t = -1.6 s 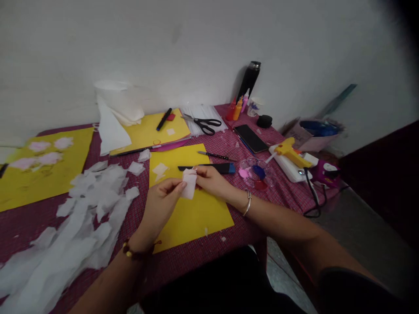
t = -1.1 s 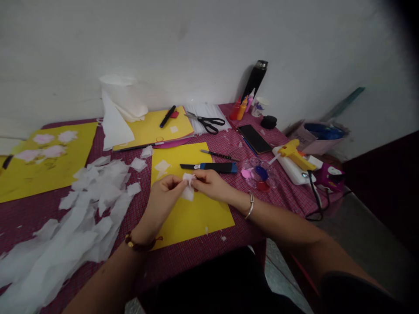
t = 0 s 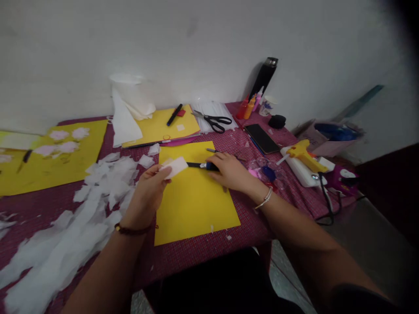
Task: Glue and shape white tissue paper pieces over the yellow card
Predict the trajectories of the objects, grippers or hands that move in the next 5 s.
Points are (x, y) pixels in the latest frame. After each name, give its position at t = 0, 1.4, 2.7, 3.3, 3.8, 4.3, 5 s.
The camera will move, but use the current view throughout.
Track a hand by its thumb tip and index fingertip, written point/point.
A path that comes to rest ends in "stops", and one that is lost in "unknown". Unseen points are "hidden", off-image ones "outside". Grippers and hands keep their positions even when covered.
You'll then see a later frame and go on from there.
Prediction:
blue and black utility knife: (209, 166) (205, 169) (212, 171) (212, 171) (212, 171) (208, 172) (202, 172)
small white tissue paper piece: (175, 167) (174, 168) (197, 177) (197, 180) (194, 184) (178, 176) (166, 172)
left hand: (174, 169)/(170, 172) (176, 170)/(169, 172) (198, 182)/(195, 189) (195, 177)/(197, 183) (195, 179)/(193, 184) (178, 177)/(175, 172) (166, 172)/(166, 170)
right hand: (209, 175)/(204, 167) (208, 174)/(201, 165) (205, 172)/(206, 174) (200, 178)/(199, 178) (198, 182)/(197, 183) (212, 176)/(208, 170) (209, 178)/(203, 169)

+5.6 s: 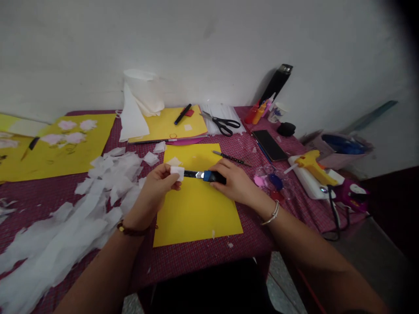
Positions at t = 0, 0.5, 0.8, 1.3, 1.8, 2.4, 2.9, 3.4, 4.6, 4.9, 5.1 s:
small white tissue paper piece: (177, 174) (176, 173) (177, 174) (178, 177) (179, 179) (181, 176) (182, 179) (182, 174) (179, 176) (184, 172) (187, 177)
left hand: (181, 175)/(175, 174) (186, 178)/(181, 174) (184, 178)/(183, 174) (182, 182)/(180, 177) (182, 184)/(184, 177) (178, 177)/(178, 179) (178, 179)/(179, 184) (188, 173)/(184, 177) (181, 181)/(175, 190) (183, 176)/(185, 185) (184, 176)/(187, 186)

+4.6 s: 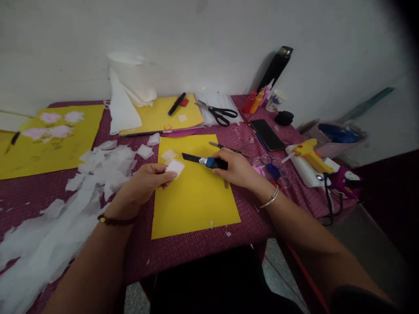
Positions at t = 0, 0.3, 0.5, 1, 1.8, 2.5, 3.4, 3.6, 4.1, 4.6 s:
blue and black utility knife: (209, 162) (209, 166) (208, 167) (216, 171) stops
small white tissue paper piece: (175, 168) (180, 165) (183, 170) (164, 158) hidden hidden hidden hidden hidden hidden
white tissue paper strip: hidden hidden hidden hidden hidden hidden hidden hidden (135, 201) (174, 200)
left hand: (177, 174)/(171, 183) (179, 169)/(181, 177) (180, 169)/(184, 179) (172, 166)/(169, 171) (101, 148)/(100, 177) (39, 233)/(42, 239) (127, 208)/(124, 213) (119, 200)/(119, 209) (135, 206)/(134, 200) (188, 179)/(187, 186)
right hand: (213, 170)/(210, 162) (212, 172)/(208, 164) (204, 169)/(198, 165) (172, 167)/(174, 168) (151, 157)/(137, 155) (170, 187)/(164, 189) (178, 194)/(171, 195) (181, 193)/(174, 195) (149, 197)/(150, 201) (189, 174)/(191, 175)

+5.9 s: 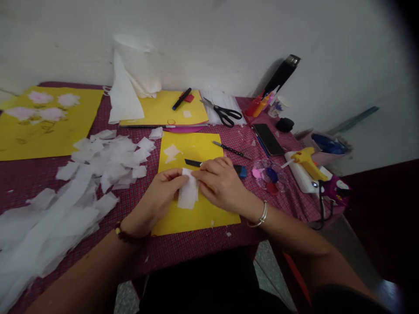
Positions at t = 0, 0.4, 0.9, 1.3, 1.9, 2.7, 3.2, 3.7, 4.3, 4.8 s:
blue and black utility knife: (219, 167) (211, 167) (212, 165) (212, 167) (208, 173) (210, 168) (225, 170) stops
white tissue paper strip: (188, 189) (174, 177) (169, 179) (169, 179) (178, 186) (177, 185) (180, 187) (177, 168) (185, 177) (181, 183)
left hand: (192, 177)/(190, 179) (178, 168)/(176, 168) (177, 165)/(173, 167) (177, 165)/(173, 167) (189, 180)/(185, 170) (184, 187)/(186, 180) (184, 180)/(184, 180) (177, 171)/(181, 172) (183, 176)/(178, 184) (179, 175)/(177, 180)
right hand: (201, 179)/(194, 173) (218, 173)/(213, 164) (222, 171)/(213, 160) (220, 174)/(212, 163) (214, 180)/(207, 168) (217, 174)/(211, 164) (180, 169)/(181, 170) (189, 146)/(183, 155) (187, 165)/(182, 156) (187, 173)/(184, 177)

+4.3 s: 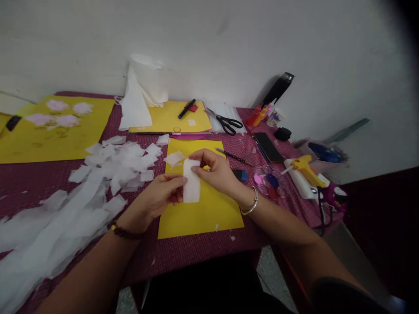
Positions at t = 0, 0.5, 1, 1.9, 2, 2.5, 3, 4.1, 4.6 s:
left hand: (190, 180)/(185, 187) (186, 179)/(184, 183) (185, 179)/(182, 182) (190, 180)/(187, 177) (192, 180)/(189, 179) (194, 175)/(193, 191) (195, 182)/(191, 186) (195, 181)/(185, 186) (195, 187)/(184, 189)
right hand: (194, 169)/(189, 161) (194, 176)/(191, 180) (192, 179)/(189, 182) (196, 172)/(196, 176) (192, 177)/(196, 180) (191, 177)/(200, 182) (198, 169)/(198, 177) (193, 205)/(187, 175) (200, 183)/(198, 176)

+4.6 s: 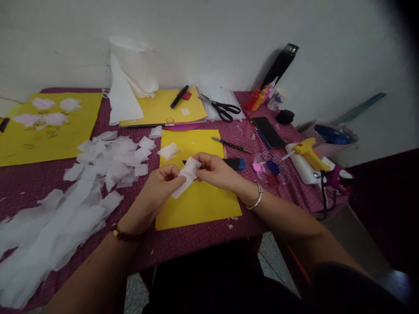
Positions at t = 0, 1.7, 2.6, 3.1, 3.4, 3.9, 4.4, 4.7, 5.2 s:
blue and black utility knife: (226, 163) (226, 163) (202, 176) (204, 168) (205, 167) (206, 167) (206, 167) (205, 168) (201, 172)
white tissue paper strip: (186, 177) (187, 186) (169, 168) (170, 168) (172, 168) (167, 169) (171, 171) (176, 172) (175, 174)
right hand: (194, 174)/(191, 168) (188, 176)/(188, 176) (213, 179)/(203, 170) (212, 174)/(204, 165) (213, 172)/(205, 163) (214, 173)/(206, 163) (215, 172)/(205, 163) (213, 174)/(205, 165) (208, 178)/(203, 170)

